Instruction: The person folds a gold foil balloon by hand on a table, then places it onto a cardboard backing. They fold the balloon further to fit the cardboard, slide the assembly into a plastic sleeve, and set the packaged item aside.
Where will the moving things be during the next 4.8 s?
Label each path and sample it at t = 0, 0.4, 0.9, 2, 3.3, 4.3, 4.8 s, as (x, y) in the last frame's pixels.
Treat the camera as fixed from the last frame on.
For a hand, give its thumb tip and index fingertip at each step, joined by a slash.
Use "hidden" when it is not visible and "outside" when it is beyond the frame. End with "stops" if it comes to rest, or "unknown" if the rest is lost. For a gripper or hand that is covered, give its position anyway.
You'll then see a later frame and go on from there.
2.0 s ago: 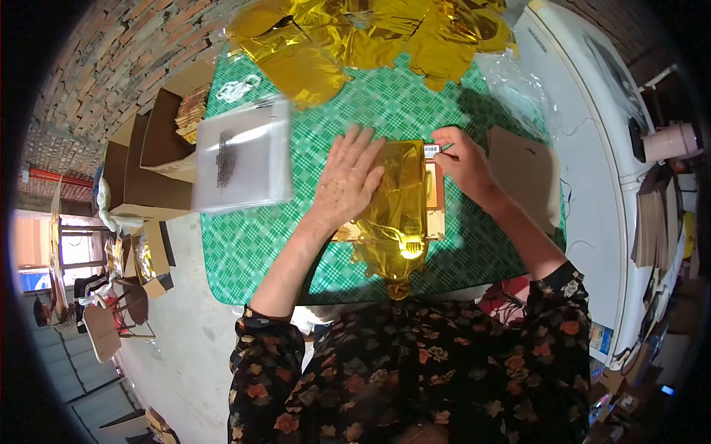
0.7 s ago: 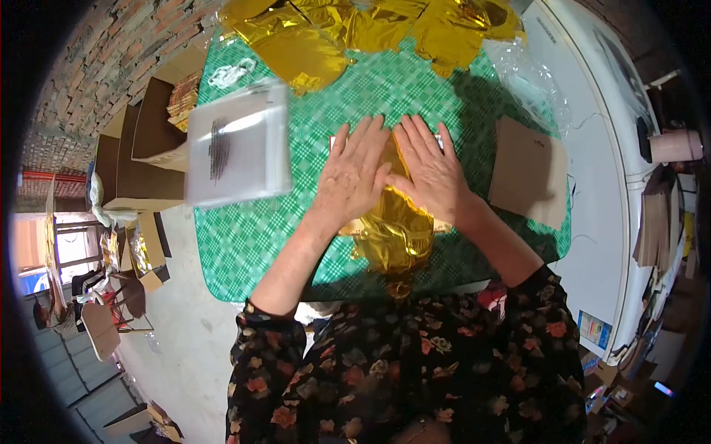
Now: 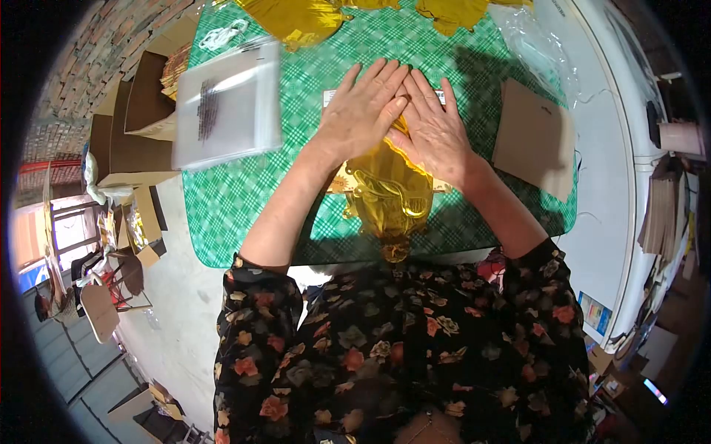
gold foil balloon: (389, 178) (387, 170) (391, 171) (376, 167) (387, 204) (385, 201) (389, 156)
cardboard backing card: (387, 147) (387, 147) (387, 147) (449, 217) (392, 116) stops
right hand: (386, 132)/(399, 84) (400, 211)/(410, 160) (423, 243)/(442, 191) (556, 224)/(561, 209) (440, 106)/(449, 78) (394, 246)/(395, 237) (401, 93)/(408, 97)

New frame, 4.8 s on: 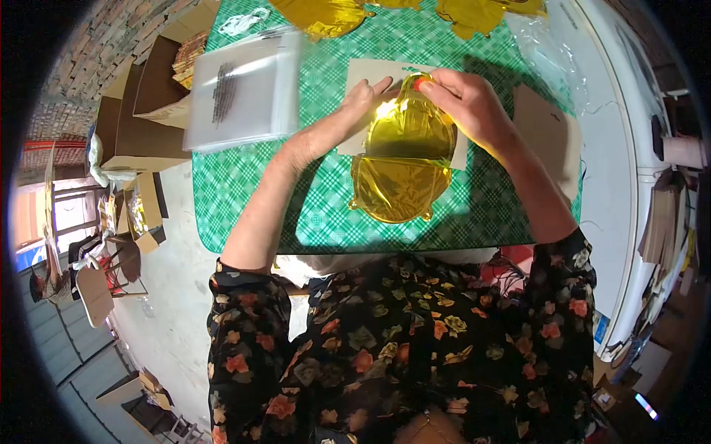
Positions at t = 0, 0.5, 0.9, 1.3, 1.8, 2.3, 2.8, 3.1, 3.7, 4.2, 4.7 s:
gold foil balloon: (404, 150) (407, 151) (407, 146) (406, 129) (415, 126) (414, 126) (413, 124) (406, 120) stops
left hand: (374, 90)/(386, 79) (404, 129)/(395, 122) (402, 126)/(403, 114) (386, 105)/(400, 104) (394, 133)/(401, 121) (390, 121)/(388, 117) (398, 127)/(396, 95) (431, 198)/(433, 147) (439, 186)/(433, 138) (444, 187)/(437, 138) (435, 180)/(433, 139)
right hand: (422, 88)/(427, 93) (428, 215)/(427, 199) (430, 203)/(430, 197) (441, 148)/(443, 137) (454, 158)/(465, 145) (444, 155)/(455, 151) (443, 153)/(452, 149) (447, 155)/(452, 150) (448, 155)/(452, 151) (450, 152)/(456, 141) (435, 186)/(442, 146)

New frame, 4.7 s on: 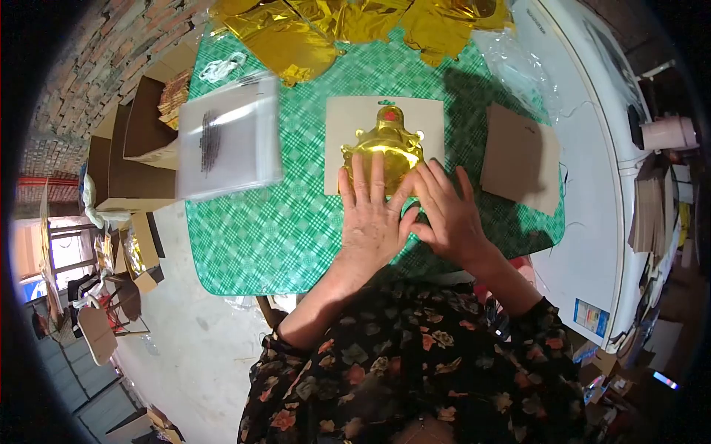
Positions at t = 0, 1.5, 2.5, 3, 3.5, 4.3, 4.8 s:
gold foil balloon: (384, 155) (384, 165) (377, 166) (397, 180) (397, 167) (395, 166) (389, 157)
cardboard backing card: (384, 141) (384, 141) (384, 141) (384, 141) (382, 136) (382, 123) (408, 55)
left hand: (416, 211)/(410, 172) (417, 210)/(413, 168) (412, 208)/(401, 164) (392, 183)/(390, 143) (401, 184)/(393, 142) stops
right hand: (416, 217)/(418, 179) (390, 139)/(391, 132) (397, 204)/(402, 155) (393, 204)/(399, 156) (411, 121)/(415, 101) (402, 75)/(406, 76) (423, 72)/(419, 56)

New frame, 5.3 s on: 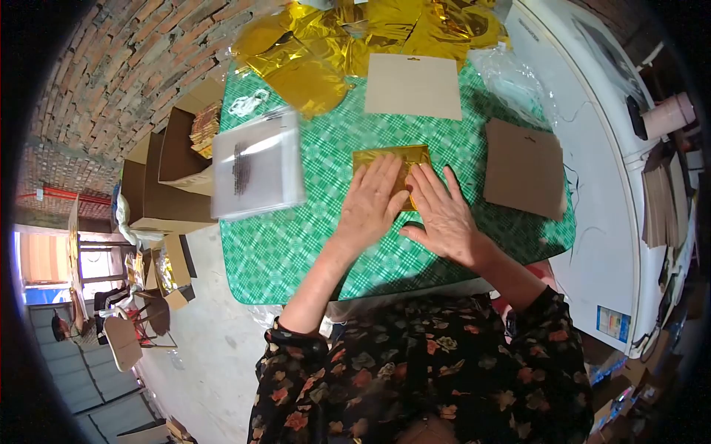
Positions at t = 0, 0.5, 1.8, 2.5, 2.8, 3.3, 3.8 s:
gold foil balloon: (398, 178) (391, 181) (356, 192) (212, 196) (209, 195) (233, 182) (262, 168)
cardboard backing card: (412, 87) (412, 87) (408, 83) (395, 192) stops
white ribbon coil: hidden hidden hidden hidden (261, 96) (299, 68) (408, 150)
left hand: (403, 197)/(396, 159) (394, 169)/(381, 141) (336, 199)/(347, 178) (199, 200)/(207, 193) (196, 198)/(205, 193) (214, 191)/(222, 166) (245, 178)/(245, 152)
right hand: (401, 232)/(413, 178) (401, 230)/(413, 175) (402, 145)/(407, 108) (291, 109)/(293, 107) (268, 91)/(273, 86) (296, 61)/(301, 57) (411, 137)/(409, 135)

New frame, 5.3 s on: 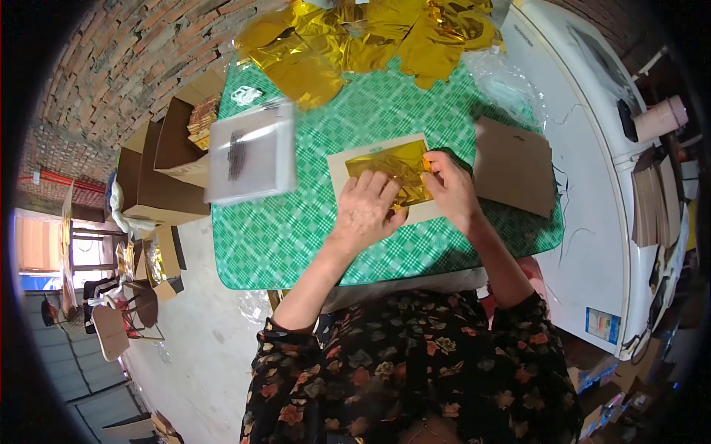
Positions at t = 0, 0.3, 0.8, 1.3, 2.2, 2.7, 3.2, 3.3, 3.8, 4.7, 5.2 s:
left hand: (402, 212)/(396, 184) (406, 204)/(396, 164) (402, 197)/(398, 159) (405, 198)/(399, 156) (410, 193)/(406, 154) stops
right hand: (424, 175)/(429, 158) (422, 177)/(427, 158) (446, 175)/(439, 156) (444, 172)/(433, 149) (447, 174)/(429, 153) (439, 179)/(426, 161) (437, 179)/(424, 163) (437, 180)/(425, 165) (446, 170)/(434, 152) (443, 174)/(427, 163) (437, 172)/(424, 166)

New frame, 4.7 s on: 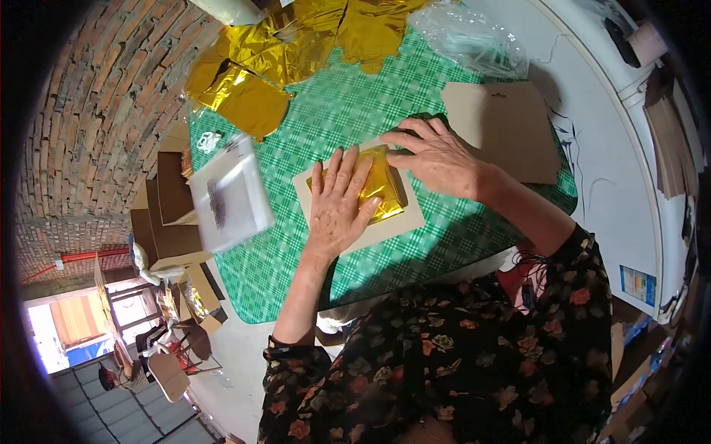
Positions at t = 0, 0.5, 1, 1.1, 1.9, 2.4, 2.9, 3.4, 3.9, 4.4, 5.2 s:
gold foil balloon: (364, 188) (364, 189) (362, 189) (363, 189) (355, 188) (353, 190) (352, 190) (353, 199) (384, 249) (383, 264) (376, 276)
cardboard backing card: (359, 195) (359, 195) (359, 195) (359, 195) (359, 195) (359, 195) (359, 195) (359, 202) (387, 247) (388, 258) (380, 271)
right hand: (416, 166)/(394, 160) (407, 167)/(393, 163) (407, 167)/(391, 160) (409, 166)/(390, 159) (414, 166)/(389, 158) (414, 159)/(393, 152) (394, 182)/(375, 147) (416, 225)/(408, 193) (418, 296)/(408, 291) (402, 300)/(394, 274) (401, 295)/(393, 276)

